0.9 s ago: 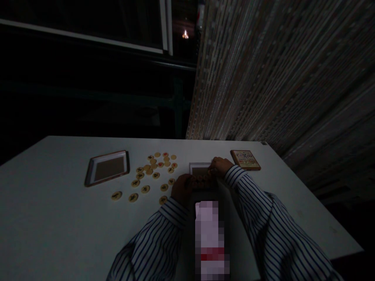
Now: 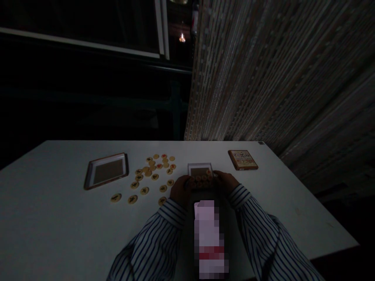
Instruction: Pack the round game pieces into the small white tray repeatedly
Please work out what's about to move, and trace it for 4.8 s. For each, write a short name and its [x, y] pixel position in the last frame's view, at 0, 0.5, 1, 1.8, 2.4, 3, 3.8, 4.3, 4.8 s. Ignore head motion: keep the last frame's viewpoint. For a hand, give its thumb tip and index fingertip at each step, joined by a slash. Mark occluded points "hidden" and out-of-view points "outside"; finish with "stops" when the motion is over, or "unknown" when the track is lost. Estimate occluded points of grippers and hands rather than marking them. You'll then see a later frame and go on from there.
round wooden game piece with red character: [159, 166] [159, 166] [159, 166] hidden hidden hidden [158, 163] [159, 157] [167, 155]
left hand: [190, 181]/[191, 178] [190, 182]/[191, 178] [189, 182]/[192, 178] [173, 167]/[172, 161] [151, 159]/[151, 155] [159, 169]/[159, 166] [159, 164]/[159, 162] [161, 159]/[161, 154] [169, 159]/[169, 152]
right hand: [215, 178]/[212, 172] [215, 179]/[212, 172] [215, 179]/[212, 172] [216, 166]/[214, 162] [198, 161]/[196, 160] [172, 166]/[170, 163] [172, 167]/[170, 161] [179, 161]/[177, 156] [191, 159]/[188, 154]

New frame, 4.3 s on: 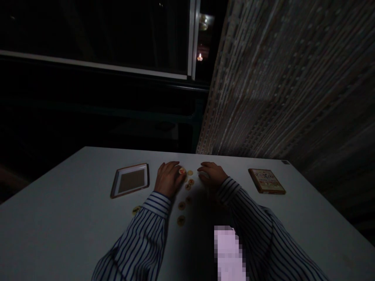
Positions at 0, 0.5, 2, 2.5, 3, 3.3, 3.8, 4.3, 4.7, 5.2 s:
round wooden game piece with red character: [182, 172] [192, 171] [218, 177] [220, 175] stops
left hand: [184, 173]/[183, 168] [193, 175]/[192, 168] [218, 181]/[219, 175] [217, 179]/[217, 170] [218, 175]/[216, 171] [218, 175]/[216, 171] [219, 175]/[219, 173] [221, 176]/[222, 175] [219, 176]/[218, 173] [219, 174]/[217, 172]
right hand: [200, 176]/[197, 171] [213, 176]/[209, 170] [220, 177]/[219, 176] [221, 175]/[220, 173] [222, 176]/[218, 171] [221, 178]/[217, 171] [220, 179]/[218, 173] [222, 175]/[219, 175] [223, 180]/[218, 174] [219, 181]/[216, 173]

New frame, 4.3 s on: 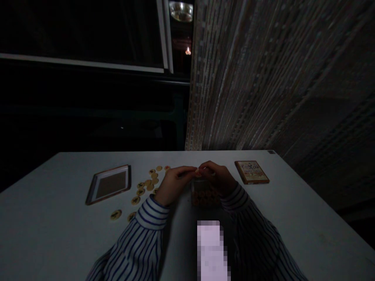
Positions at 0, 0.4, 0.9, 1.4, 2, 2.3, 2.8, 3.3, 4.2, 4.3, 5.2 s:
left hand: [197, 173]/[200, 171] [196, 172]/[197, 170] [196, 171]/[196, 169] [196, 172]/[197, 171] [191, 179]/[192, 176] [191, 181]/[191, 179] [191, 182]/[192, 179] [191, 182]/[192, 179] [191, 183]/[192, 179] [191, 183]/[191, 179] [179, 171]/[179, 166]
right hand: [200, 171]/[198, 171] [200, 176]/[196, 171] [198, 178]/[196, 169] [199, 177]/[197, 172] [210, 181]/[208, 178] [208, 185]/[208, 182] [208, 187]/[208, 184] [208, 186]/[208, 184] [209, 186]/[209, 184] [209, 186]/[208, 184] [213, 170]/[210, 168]

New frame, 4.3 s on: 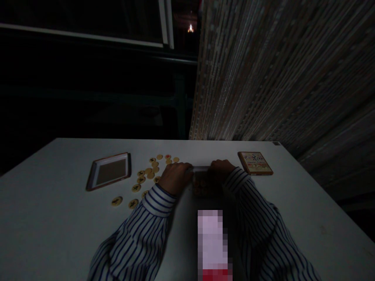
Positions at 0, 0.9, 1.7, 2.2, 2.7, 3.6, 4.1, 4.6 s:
left hand: [193, 172]/[193, 168] [180, 160]/[180, 156] [149, 152]/[149, 147] [125, 164]/[127, 159] [126, 179]/[131, 173] [126, 182]/[131, 175] [127, 182]/[132, 175] [140, 182]/[140, 175]
right hand: [211, 176]/[210, 174] [216, 160]/[213, 159] [211, 161]/[207, 159] [204, 156]/[202, 153] [175, 163]/[177, 160] [144, 181]/[151, 176] [147, 176]/[149, 176] [140, 175]/[140, 179]

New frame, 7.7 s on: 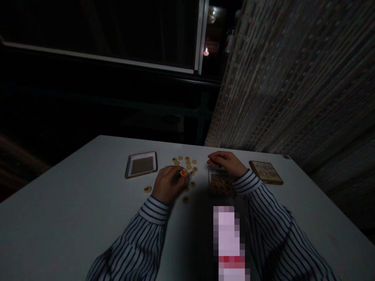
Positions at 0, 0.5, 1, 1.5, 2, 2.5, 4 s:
round wooden game piece with red character: [183, 173] [192, 170] [200, 168] [209, 166] [215, 165] [218, 164] [215, 161]
left hand: [185, 176]/[185, 170] [194, 173]/[193, 168] [201, 171]/[201, 165] [210, 169]/[209, 163] [215, 167]/[215, 163] [218, 167]/[218, 160] [214, 160]/[214, 160]
right hand: [211, 157]/[208, 158] [216, 158]/[212, 158] [220, 158]/[216, 158] [218, 165]/[216, 164] [220, 165]/[219, 164] [221, 162]/[221, 162] [215, 163]/[213, 161]

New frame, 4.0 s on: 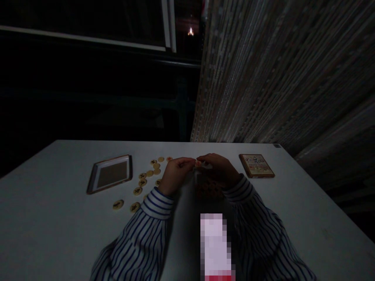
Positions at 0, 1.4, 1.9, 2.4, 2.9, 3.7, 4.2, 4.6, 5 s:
left hand: [196, 163]/[197, 163] [190, 169]/[193, 169] [191, 169]/[193, 169] [191, 169]/[192, 169] [191, 169]/[192, 168] [190, 169]/[192, 168] [190, 168]/[192, 168] stops
right hand: [198, 167]/[196, 163] [205, 178]/[207, 177] [206, 177]/[208, 177] [207, 176]/[208, 176] [207, 177]/[208, 177] [212, 176]/[211, 176] [213, 176]/[212, 176] [214, 169]/[214, 169] [214, 167]/[211, 164]

